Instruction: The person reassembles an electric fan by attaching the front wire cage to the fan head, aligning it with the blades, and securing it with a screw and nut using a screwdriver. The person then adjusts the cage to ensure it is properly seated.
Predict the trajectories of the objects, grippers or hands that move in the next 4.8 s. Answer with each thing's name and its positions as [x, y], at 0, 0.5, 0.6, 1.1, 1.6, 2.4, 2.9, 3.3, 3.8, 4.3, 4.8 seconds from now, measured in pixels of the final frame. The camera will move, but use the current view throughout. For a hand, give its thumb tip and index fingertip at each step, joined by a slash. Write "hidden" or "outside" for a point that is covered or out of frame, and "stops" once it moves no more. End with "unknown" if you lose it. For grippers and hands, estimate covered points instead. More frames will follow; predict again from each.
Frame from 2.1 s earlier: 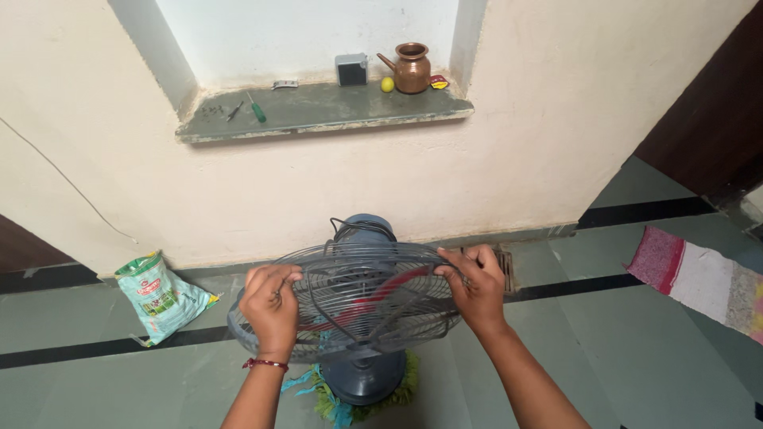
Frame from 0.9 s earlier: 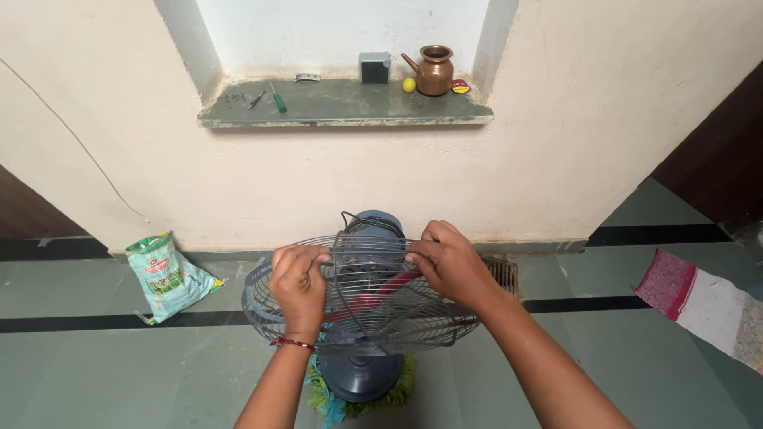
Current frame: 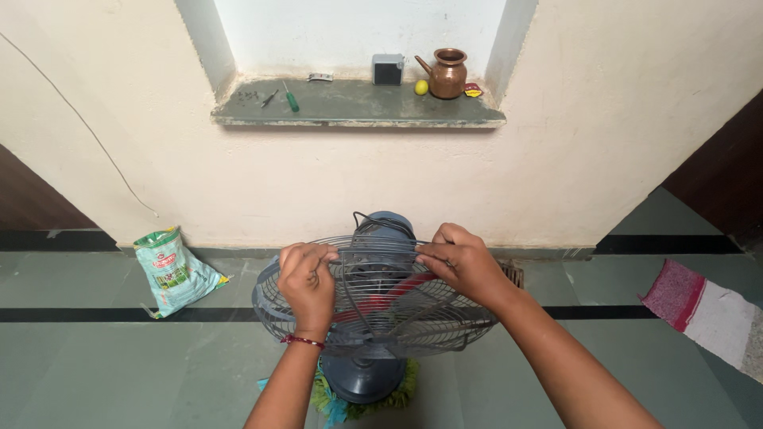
front wire fan cage: [376, 310] [373, 309] [374, 307] [376, 308] [374, 309] [375, 311] [382, 317] [384, 314] [380, 326] [381, 317] [377, 317]
left hand: [326, 255]/[333, 252] [327, 254]/[334, 249] [326, 256]/[335, 250] [327, 254]/[334, 249] [327, 254]/[336, 249] [396, 248]/[398, 247] [387, 247]/[400, 244] [390, 250]/[403, 245] [395, 250]/[407, 246] [396, 252]/[408, 248] [395, 256]/[404, 253]
right hand: [420, 263]/[417, 251] [419, 262]/[414, 247] [419, 263]/[414, 246] [417, 263]/[412, 248] [417, 260]/[413, 248] [416, 256]/[416, 246] [419, 257]/[419, 242] [478, 258]/[461, 241] [451, 275]/[446, 276] [422, 274]/[431, 269] [409, 268]/[426, 268]

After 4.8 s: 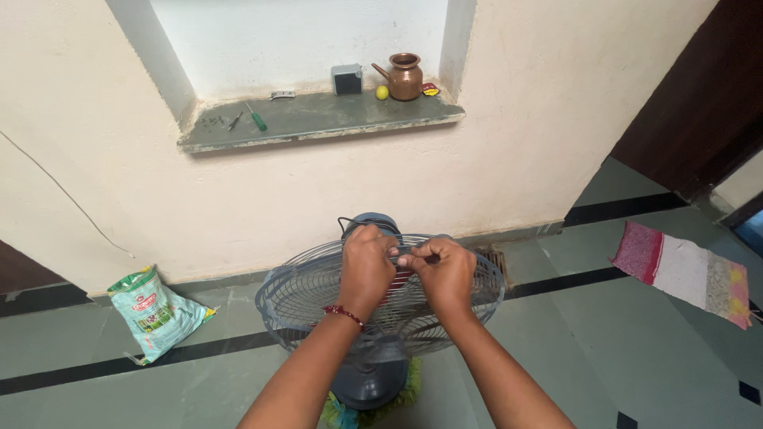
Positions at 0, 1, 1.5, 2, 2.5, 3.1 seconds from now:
right hand: [402, 259]/[418, 256] [399, 255]/[413, 254] [395, 254]/[413, 247] [448, 245]/[453, 233] [450, 259]/[444, 238] [414, 245]/[410, 236]

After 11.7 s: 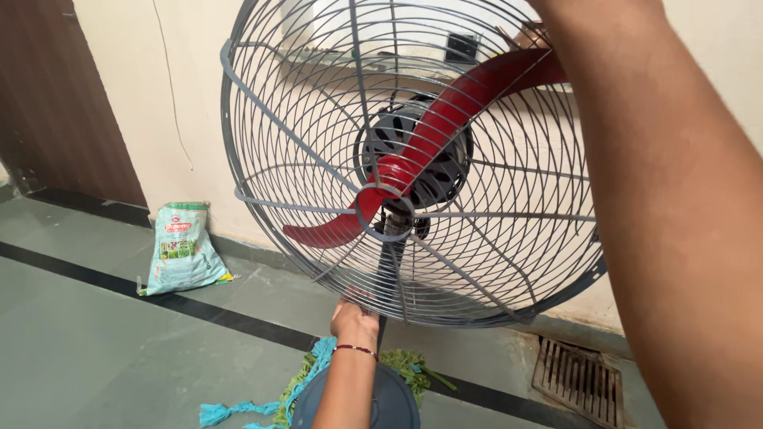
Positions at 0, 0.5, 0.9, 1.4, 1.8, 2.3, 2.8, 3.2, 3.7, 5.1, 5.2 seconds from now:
front wire fan cage: [399, 179] [403, 185] [404, 181] [403, 181] [397, 176] [377, 197] [364, 185] [385, 6] outside [458, 27] [458, 16]
left hand: [350, 298]/[350, 288] [346, 305]/[348, 293] [345, 303]/[348, 291] [348, 304]/[350, 291] [351, 301]/[347, 292] [333, 300]/[332, 293] [293, 268]/[288, 265] [325, 23]/outside outside outside outside

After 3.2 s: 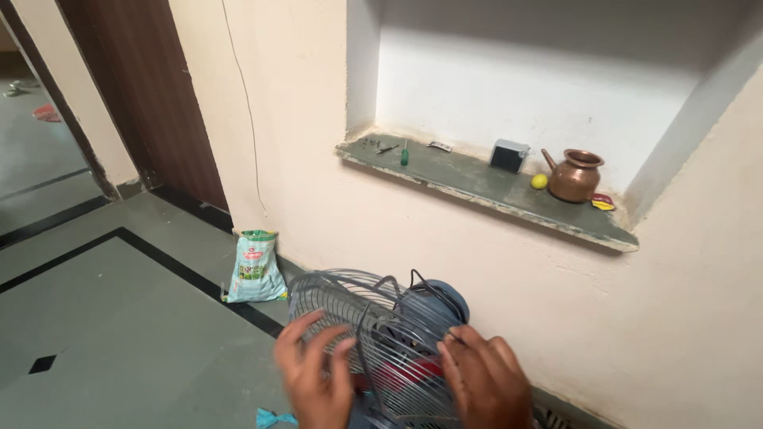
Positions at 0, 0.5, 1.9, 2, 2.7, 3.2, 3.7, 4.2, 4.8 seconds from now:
front wire fan cage: [376, 352] [396, 384] [395, 414] [393, 416] [392, 416] [376, 415] [364, 386] [362, 379] [380, 393]
pedestal fan with red blades: [420, 340] [420, 340] [420, 340] [420, 340] [420, 340] [420, 340] [398, 367] [397, 363] [408, 373]
left hand: [346, 346]/[339, 333] [404, 336]/[415, 325] [411, 350]/[415, 345] [415, 348]/[429, 337] [420, 347]/[432, 341] [421, 346]/[429, 345] [405, 345]/[426, 334] [325, 291]/[342, 294] [327, 323]/[339, 308]
right hand: [443, 355]/[449, 344] [441, 356]/[447, 344] [445, 368]/[456, 369] [446, 368]/[457, 369] [443, 367]/[451, 353] [445, 365]/[452, 353] [453, 369]/[441, 344] [454, 367]/[446, 353] [459, 373]/[443, 338]

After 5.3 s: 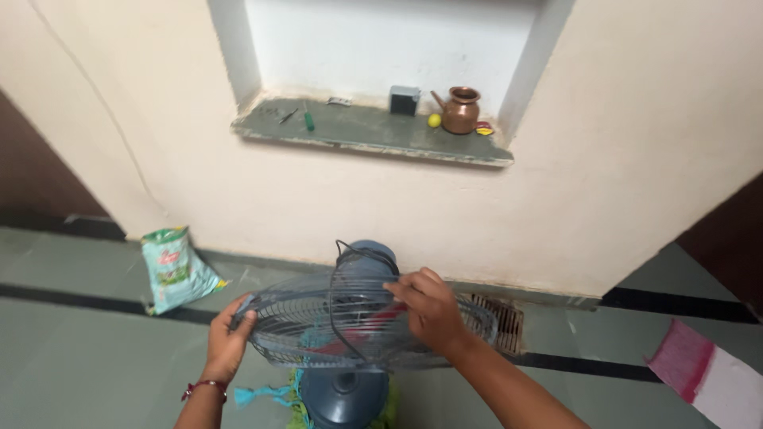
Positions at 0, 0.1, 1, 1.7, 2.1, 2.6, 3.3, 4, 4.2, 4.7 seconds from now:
front wire fan cage: [367, 334] [363, 331] [302, 322] [323, 304] [327, 292] [314, 277] [311, 276] [300, 256] [296, 248] [217, 301]
pedestal fan with red blades: [362, 305] [354, 304] [278, 311] [293, 295] [308, 276] [305, 267] [296, 266] stops
left hand: [254, 311]/[252, 295] [246, 319]/[243, 304] [202, 394]/[181, 386] [206, 335]/[198, 325] [195, 272]/[187, 257] [284, 243]/[281, 229] [296, 244]/[306, 230] [296, 253]/[301, 229] [293, 254]/[297, 236] [240, 314]/[233, 321]
right hand: [409, 295]/[386, 285] [406, 290]/[385, 282] [330, 248]/[308, 251] [352, 240]/[337, 239] [346, 236]/[330, 229] [322, 234]/[310, 225] [314, 239]/[313, 232] [348, 162]/[346, 154] [339, 145]/[338, 141] [329, 131]/[323, 129]

